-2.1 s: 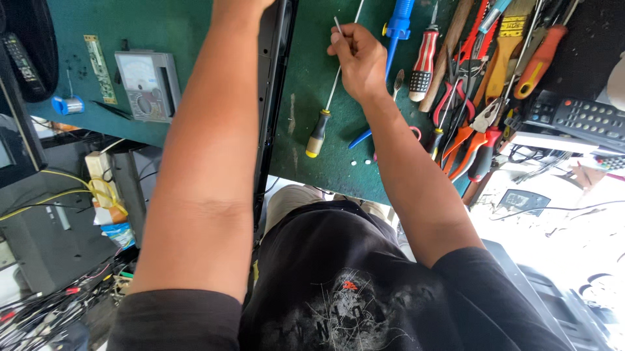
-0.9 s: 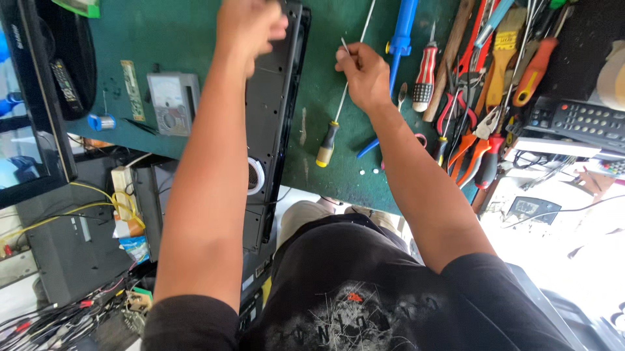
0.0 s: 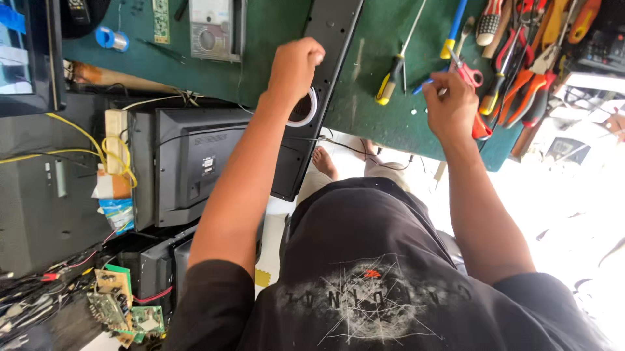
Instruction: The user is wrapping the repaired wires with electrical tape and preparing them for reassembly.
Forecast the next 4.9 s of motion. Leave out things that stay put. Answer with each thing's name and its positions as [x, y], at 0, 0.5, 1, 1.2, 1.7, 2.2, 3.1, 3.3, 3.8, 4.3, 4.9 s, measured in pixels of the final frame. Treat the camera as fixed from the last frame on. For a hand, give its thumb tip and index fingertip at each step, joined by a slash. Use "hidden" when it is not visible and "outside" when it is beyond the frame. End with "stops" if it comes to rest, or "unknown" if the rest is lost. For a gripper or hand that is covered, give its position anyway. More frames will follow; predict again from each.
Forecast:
roll of white tape: [299, 106] [299, 106] [298, 106] [319, 140] [301, 183] [306, 198] [358, 205] [361, 210] [366, 224] [358, 241] [361, 247]
pink-handled scissors: [465, 70] [465, 70] [465, 70] [465, 70] [465, 70] [465, 70] [461, 75] [464, 101] [424, 215] [409, 234] [406, 239]
left hand: [312, 57]/[321, 63] [301, 51]/[303, 52] [312, 126]/[305, 122] [331, 169]/[324, 160] [310, 207]/[290, 175] [314, 219]/[304, 188] [361, 209]/[350, 184] [365, 214]/[354, 183] [368, 227]/[367, 202] [366, 243]/[368, 216] [370, 255]/[371, 221]
right hand: [428, 87]/[433, 81] [448, 150]/[449, 145] [416, 143]/[420, 133] [366, 170]/[367, 157] [310, 212]/[313, 204] [315, 227]/[319, 217] [465, 87]/[468, 70] [467, 108]/[459, 97] [446, 230]/[429, 201] [434, 240]/[411, 227] [425, 252]/[402, 223]

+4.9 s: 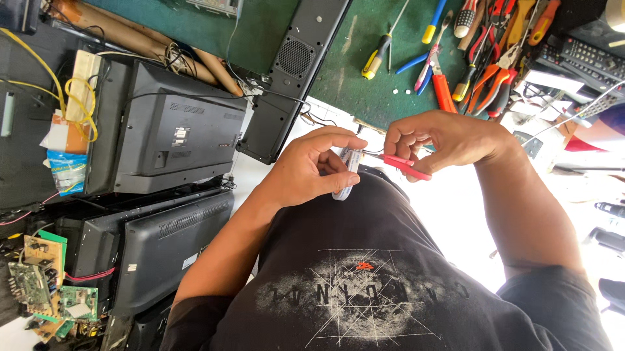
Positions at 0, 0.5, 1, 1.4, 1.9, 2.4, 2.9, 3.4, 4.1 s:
roll of white tape: [347, 174] [350, 173] [349, 172] [349, 169] [350, 165] [353, 145] [356, 126] [367, 118] [400, 94]
pink-handled scissors: [393, 162] [396, 159] [396, 156] [396, 152] [395, 149] [421, 136] [443, 71] [449, 66] [449, 66]
left hand: [356, 180]/[360, 147] [362, 179]/[367, 143] [361, 174]/[365, 140] [361, 171]/[365, 138] [363, 167]/[366, 133] [367, 152]/[364, 95] [374, 136]/[366, 80] [387, 127]/[377, 75] [369, 136]/[343, 79]
right hand: [408, 183]/[387, 158] [411, 178]/[391, 154] [410, 174]/[392, 153] [409, 171]/[391, 150] [413, 165]/[398, 147] [421, 137]/[410, 114] [455, 88]/[446, 78] [388, 118]/[381, 116] [393, 100]/[394, 98]

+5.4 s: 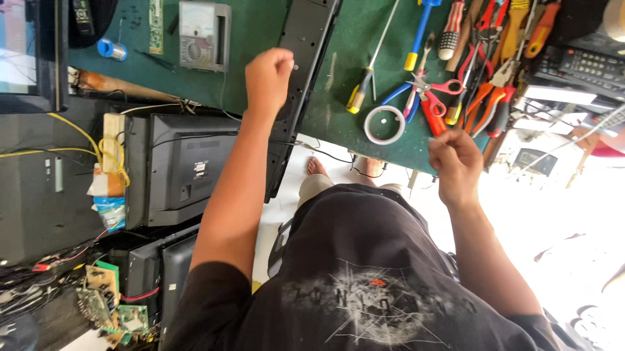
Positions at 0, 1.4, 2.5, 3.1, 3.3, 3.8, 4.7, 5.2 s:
small grey round pad: [294, 66] [302, 195] [293, 239] [292, 243] [290, 242] [288, 244] [293, 223] [293, 212]
left hand: [288, 64]/[293, 60] [304, 192]/[303, 180] [305, 221]/[301, 208] [304, 224]/[301, 213] [304, 225]/[300, 213] [301, 228]/[296, 216] [300, 214]/[295, 191] [298, 198]/[292, 181]
right hand: [434, 143]/[437, 150] [314, 217]/[315, 211] [304, 243]/[305, 240] [303, 241]/[308, 238] [301, 241]/[306, 238] [297, 238]/[304, 237] [306, 216]/[320, 212] [306, 213]/[315, 196]

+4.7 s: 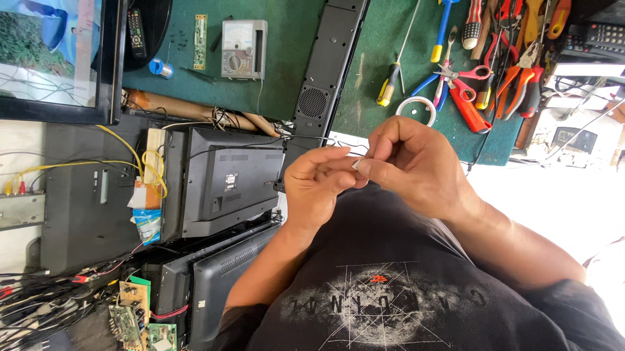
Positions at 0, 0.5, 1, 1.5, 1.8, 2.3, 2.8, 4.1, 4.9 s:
pink-handled scissors: [460, 78] [460, 78] [460, 78] [457, 77] [463, 78] [453, 109] [379, 165] [380, 177] [395, 185]
small grey round pad: [356, 167] [355, 158] [351, 173] [353, 165] [350, 155] [339, 148] [348, 149] [349, 167] [355, 181]
left hand: [353, 175]/[347, 153] [350, 160]/[343, 145] [351, 175]/[345, 158] [346, 168]/[342, 163] [352, 161]/[339, 152] [339, 153]/[327, 142] [347, 156]/[329, 142] [347, 174]/[327, 169] [351, 189]/[325, 184]
right hand: [365, 166]/[379, 160] [364, 165]/[371, 148] [363, 169]/[361, 165] [469, 88]/[468, 72] [466, 90]/[474, 71] [436, 121]/[448, 98] [383, 181]/[382, 149] [387, 191]/[390, 166] [405, 195]/[400, 175]

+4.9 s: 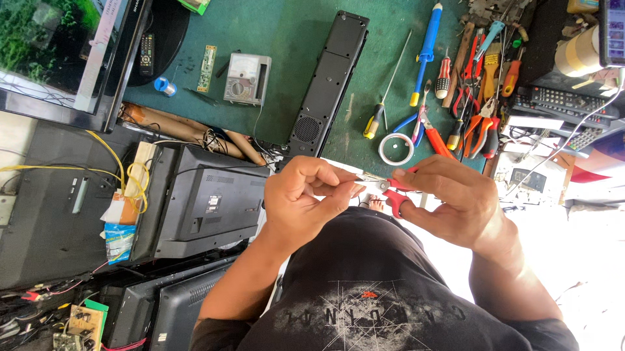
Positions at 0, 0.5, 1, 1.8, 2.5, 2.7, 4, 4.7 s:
pink-handled scissors: [391, 187] [400, 192] [398, 186] [383, 176] [429, 164] [416, 173] [424, 173] [394, 181]
small grey round pad: [357, 181] [358, 181] [361, 165] [354, 162] [377, 173] [377, 180] [385, 178] [366, 179]
left hand: [353, 189]/[332, 183] [353, 187]/[333, 178] [356, 168]/[334, 165] [353, 166]/[330, 166] [372, 179]/[353, 155] [374, 186]/[359, 157] [381, 183]/[372, 167] [369, 180]/[352, 174]
right hand: [397, 198]/[395, 179] [405, 200]/[404, 180] [376, 203]/[400, 167] [382, 188]/[391, 166] [394, 181]/[434, 142] [390, 187]/[423, 150] [390, 186]/[436, 146] [394, 197]/[403, 167]

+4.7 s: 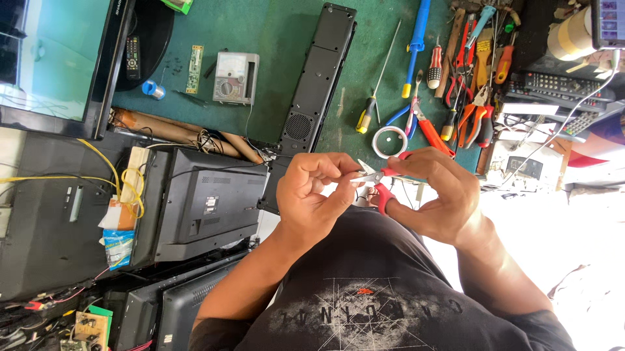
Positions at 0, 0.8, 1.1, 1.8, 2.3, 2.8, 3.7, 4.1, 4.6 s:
pink-handled scissors: [380, 180] [382, 182] [382, 181] [387, 188] [392, 192] [396, 195] [438, 143] [443, 141] [434, 102]
small grey round pad: [353, 178] [356, 174] [356, 173] [358, 179] [360, 183] [359, 186] [343, 170] [324, 191] [315, 198]
left hand: [357, 179]/[338, 174] [352, 178]/[353, 170] [353, 181]/[346, 175] [353, 185]/[341, 179] [354, 185]/[344, 181] [354, 186]/[346, 183] [336, 173]/[346, 166] [322, 193]/[324, 186] [315, 205]/[312, 200]
right hand: [383, 195]/[390, 164] [384, 199]/[389, 170] [384, 199]/[389, 171] [389, 202]/[393, 178] [398, 203]/[400, 179] [405, 205]/[404, 182] [438, 151]/[446, 136] [444, 155]/[447, 148] [447, 117]/[434, 113]

